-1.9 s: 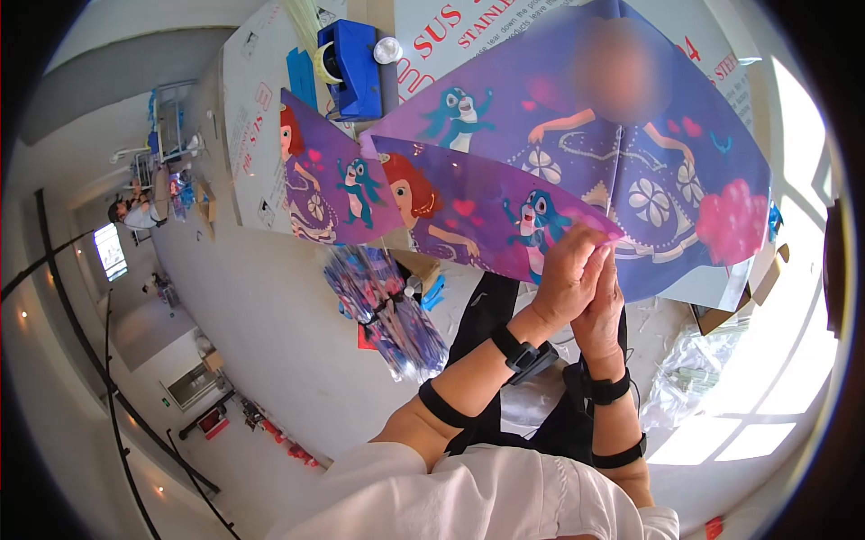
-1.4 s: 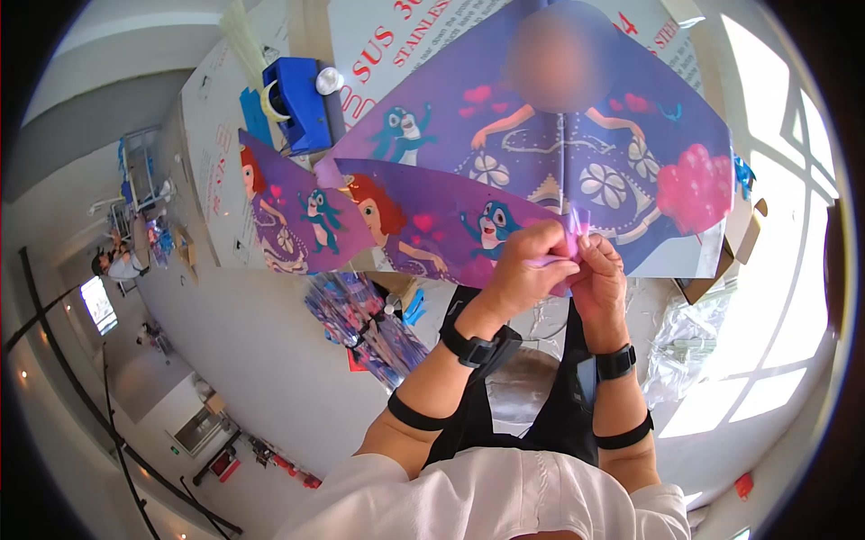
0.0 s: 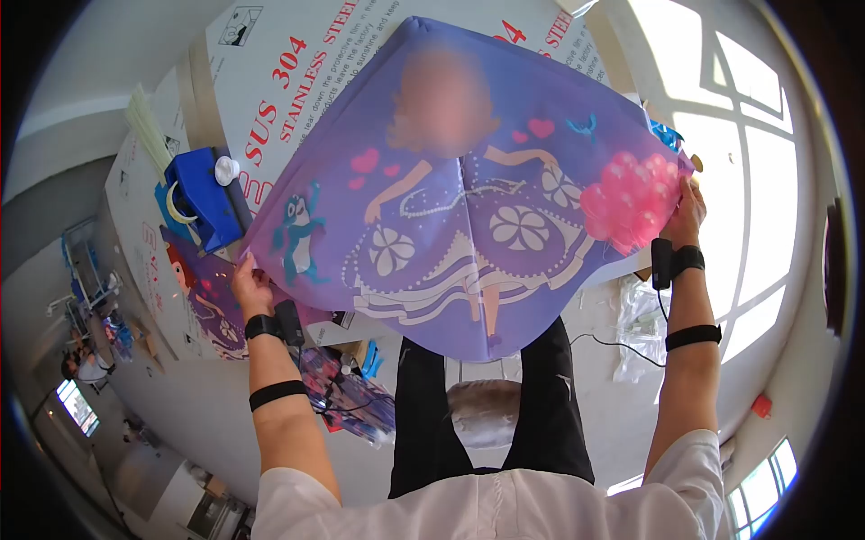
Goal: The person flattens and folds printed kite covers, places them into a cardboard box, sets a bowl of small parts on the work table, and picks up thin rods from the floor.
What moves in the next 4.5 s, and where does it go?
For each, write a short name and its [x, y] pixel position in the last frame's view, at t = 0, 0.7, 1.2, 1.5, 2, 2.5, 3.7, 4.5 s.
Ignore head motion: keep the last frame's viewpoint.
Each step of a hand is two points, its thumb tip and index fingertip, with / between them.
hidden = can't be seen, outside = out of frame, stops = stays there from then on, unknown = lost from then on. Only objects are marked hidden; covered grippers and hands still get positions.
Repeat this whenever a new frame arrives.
left hand: [249, 250]/[248, 252] [396, 183]/[363, 150] [396, 175]/[361, 145] stops
right hand: [684, 174]/[679, 178] [674, 162]/[671, 165] [670, 143]/[687, 133] [417, 228]/[420, 183] [381, 198]/[377, 139] [426, 38]/[429, 1] unknown

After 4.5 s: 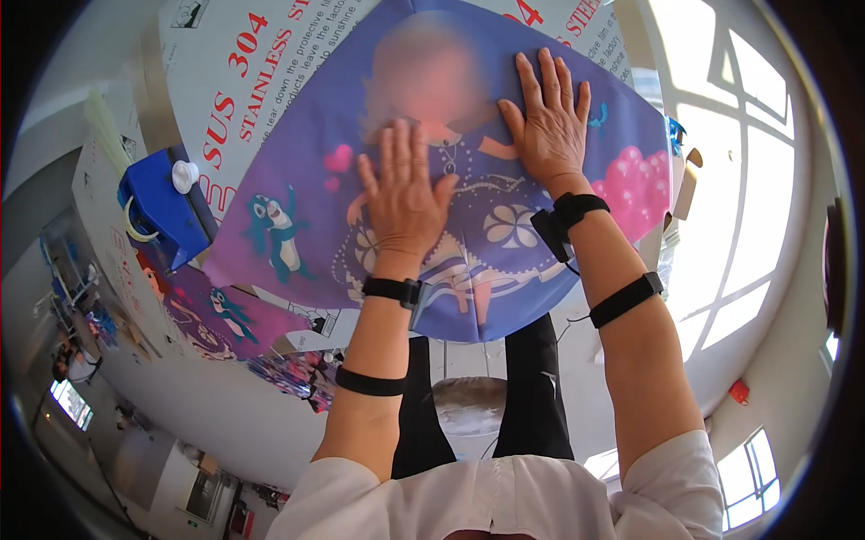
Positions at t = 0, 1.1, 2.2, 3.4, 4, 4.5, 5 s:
purple princess kite cover: [210, 308] [210, 308] [210, 308] [209, 318] [209, 317] [208, 317] [191, 348]
left hand: [447, 171]/[417, 125] [527, 287]/[522, 252] [441, 287]/[415, 259] [274, 316]/[274, 313] [282, 308]/[275, 312] [259, 322]/[258, 321] [232, 397]/[240, 392]

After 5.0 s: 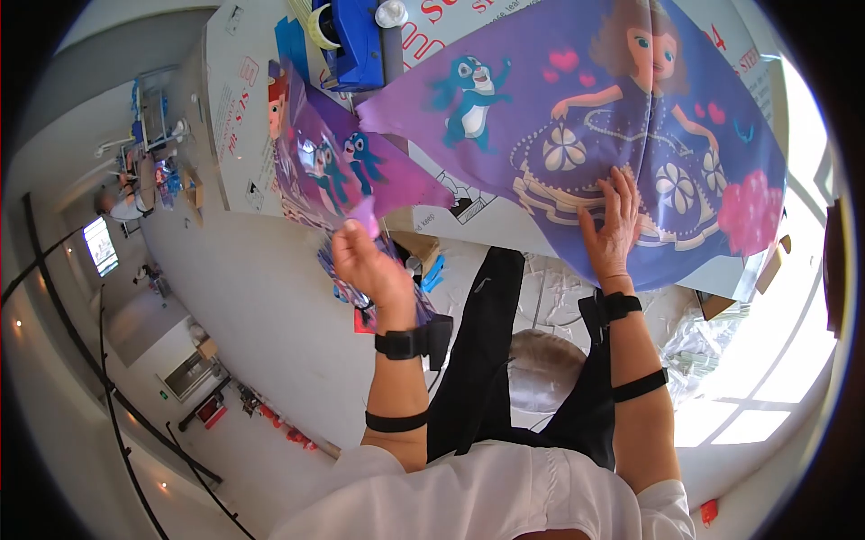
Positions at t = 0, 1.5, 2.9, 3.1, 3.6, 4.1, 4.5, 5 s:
purple princess kite cover: [314, 165] [645, 129] [625, 130] stops
left hand: [346, 224]/[356, 226] [404, 118]/[399, 114] [614, 112]/[620, 78] [686, 156]/[695, 125] [598, 81]/[577, 36] [657, 22]/outside [721, 71]/[722, 31] outside
right hand: [587, 207]/[601, 182] [780, 239]/[774, 242] [752, 171]/[764, 154] [698, 129]/[707, 106] [689, 129]/[707, 102] stops

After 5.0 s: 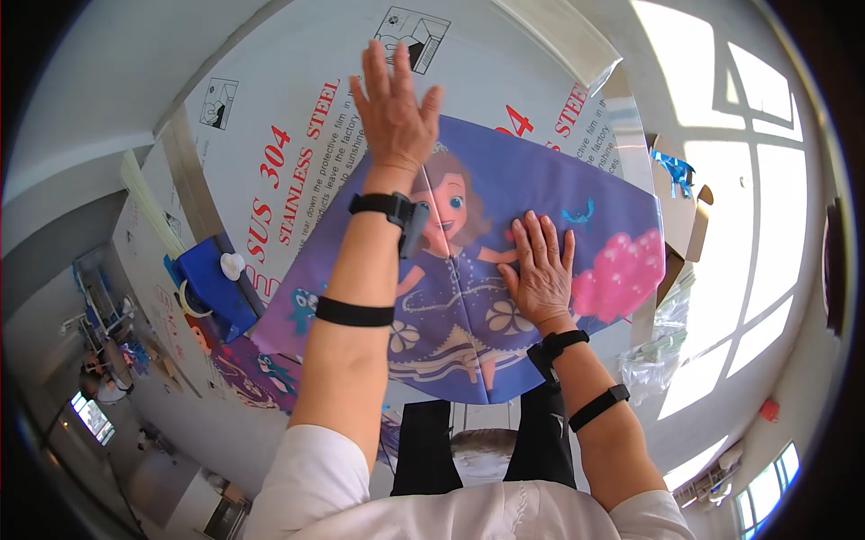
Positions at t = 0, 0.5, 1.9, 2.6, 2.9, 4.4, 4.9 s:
purple princess kite cover: [453, 267] [453, 267] [453, 267] [453, 267] [453, 267] [453, 267] [472, 294]
left hand: [444, 83]/[402, 42] [497, 149]/[483, 97] [373, 288]/[348, 262] [474, 334]/[451, 314] [453, 350]/[429, 326] [430, 353]/[407, 332] unknown
right hand: [502, 265]/[517, 221] [503, 265]/[517, 221] [487, 275]/[500, 240] unknown

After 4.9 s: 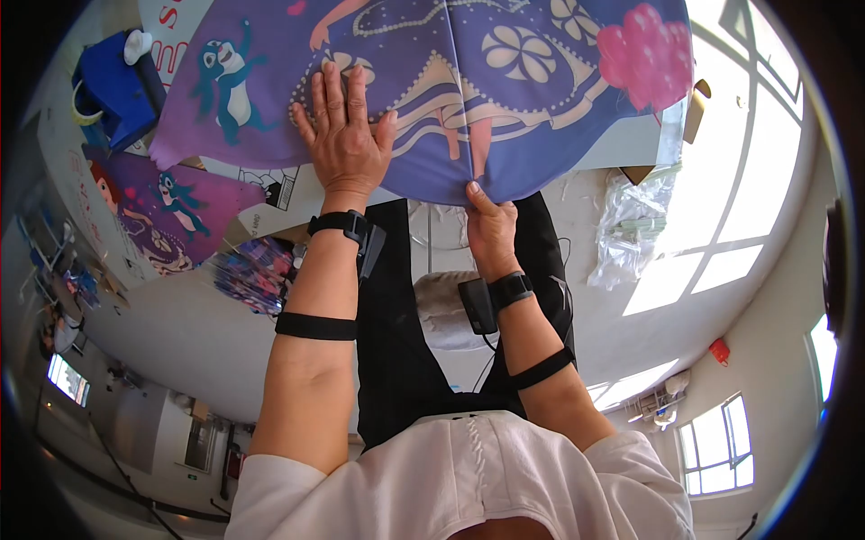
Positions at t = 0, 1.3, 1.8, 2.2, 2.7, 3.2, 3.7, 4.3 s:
purple princess kite cover: [453, 54] [441, 17] stops
right hand: [470, 185]/[480, 168] outside [541, 4]/outside outside stops

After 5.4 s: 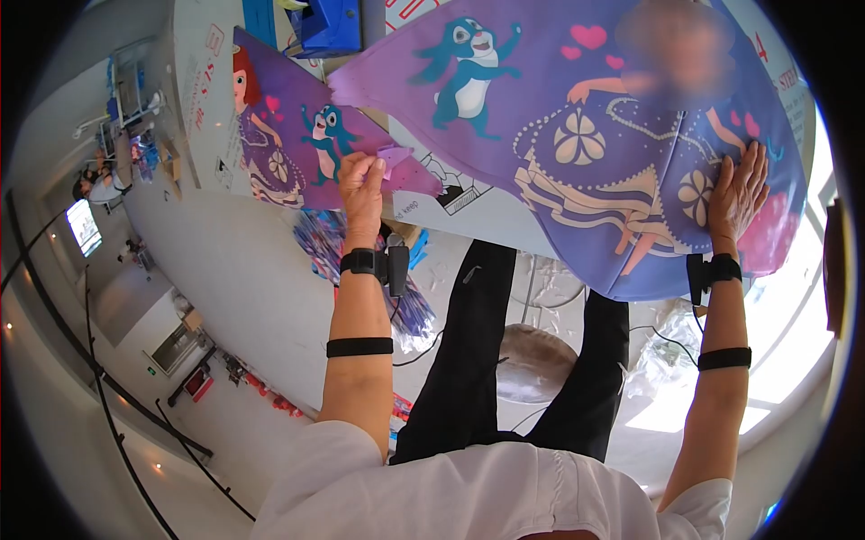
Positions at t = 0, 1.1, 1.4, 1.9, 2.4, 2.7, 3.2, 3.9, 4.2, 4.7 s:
purple princess kite cover: [297, 135] [475, 186] [573, 216] [590, 212] [603, 216] [599, 214] [670, 229] [661, 140] [661, 131] [701, 133]
left hand: [384, 162]/[379, 164] [659, 239]/[651, 240] [693, 256]/[685, 247] [677, 225]/[673, 224] [698, 242]/[685, 247] [681, 232]/[680, 225] [650, 159]/[641, 138] [373, 67]/[356, 72] [371, 66]/[353, 74] [654, 93]/[653, 37]
right hand: [729, 158]/[755, 140] [641, 264]/[644, 233] [657, 268]/[668, 242] [661, 269]/[689, 234] [686, 246]/[684, 239] [690, 239]/[687, 239] [742, 238]/[736, 244] [794, 242]/[786, 248] [795, 241]/[787, 246] [736, 167]/[757, 142]

